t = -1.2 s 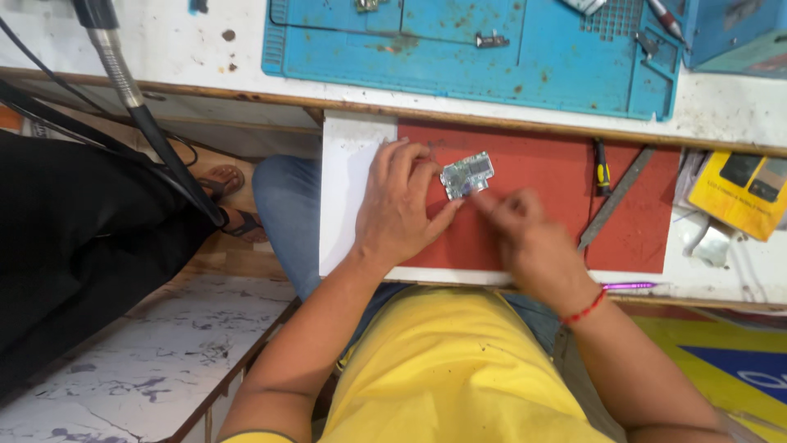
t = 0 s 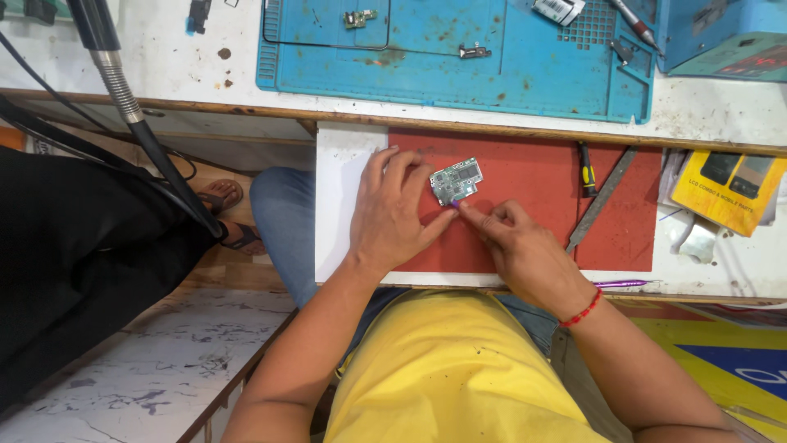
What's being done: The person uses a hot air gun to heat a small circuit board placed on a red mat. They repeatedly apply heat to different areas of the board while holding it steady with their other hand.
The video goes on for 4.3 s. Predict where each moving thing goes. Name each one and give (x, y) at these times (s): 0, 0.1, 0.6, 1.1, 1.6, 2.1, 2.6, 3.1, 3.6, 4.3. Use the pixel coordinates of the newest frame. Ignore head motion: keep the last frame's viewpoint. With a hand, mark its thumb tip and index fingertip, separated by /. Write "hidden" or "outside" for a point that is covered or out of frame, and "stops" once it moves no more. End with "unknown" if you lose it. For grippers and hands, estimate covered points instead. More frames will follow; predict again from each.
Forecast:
purple toothbrush: (455, 203) (477, 183) (489, 167) (457, 197) (459, 207) (455, 202) (459, 185) (489, 168) (476, 188) (482, 178)
left hand: (449, 212)/(428, 172) (450, 209)/(431, 170) (451, 206)/(433, 169) (446, 204)/(424, 172) (445, 209)/(418, 177) (448, 212)/(425, 180) (446, 213)/(422, 178) (447, 209)/(426, 180) (448, 215)/(425, 182) (446, 219)/(423, 188)
right hand: (494, 240)/(463, 205) (506, 220)/(483, 185) (514, 207)/(496, 174) (501, 237)/(469, 202) (495, 239)/(469, 205) (500, 235)/(467, 201) (492, 221)/(466, 187) (513, 208)/(494, 175) (511, 232)/(481, 192) (508, 223)/(487, 186)

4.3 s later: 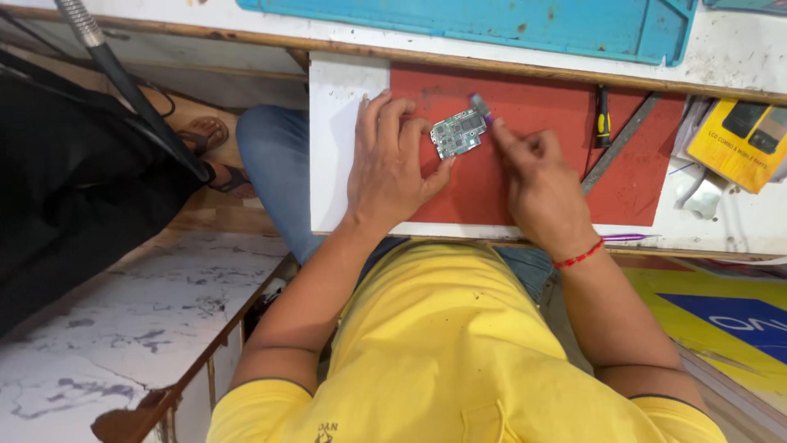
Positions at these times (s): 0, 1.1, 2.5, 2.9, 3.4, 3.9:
purple toothbrush: (487, 119) (450, 143) (458, 130) (480, 104) (479, 112) (539, 143)
small green circuit board: (457, 133) (456, 123) (455, 117) (455, 128) stops
left hand: (447, 164)/(423, 129) (443, 156)/(421, 120) (445, 146)/(421, 111) (444, 157)/(422, 117) (447, 157)/(430, 122) (460, 164)/(433, 118)
right hand: (511, 169)/(492, 129) (492, 180)/(465, 141) (496, 168)/(467, 128) (514, 162)/(491, 117) (511, 159)/(488, 117) (543, 166)/(550, 126)

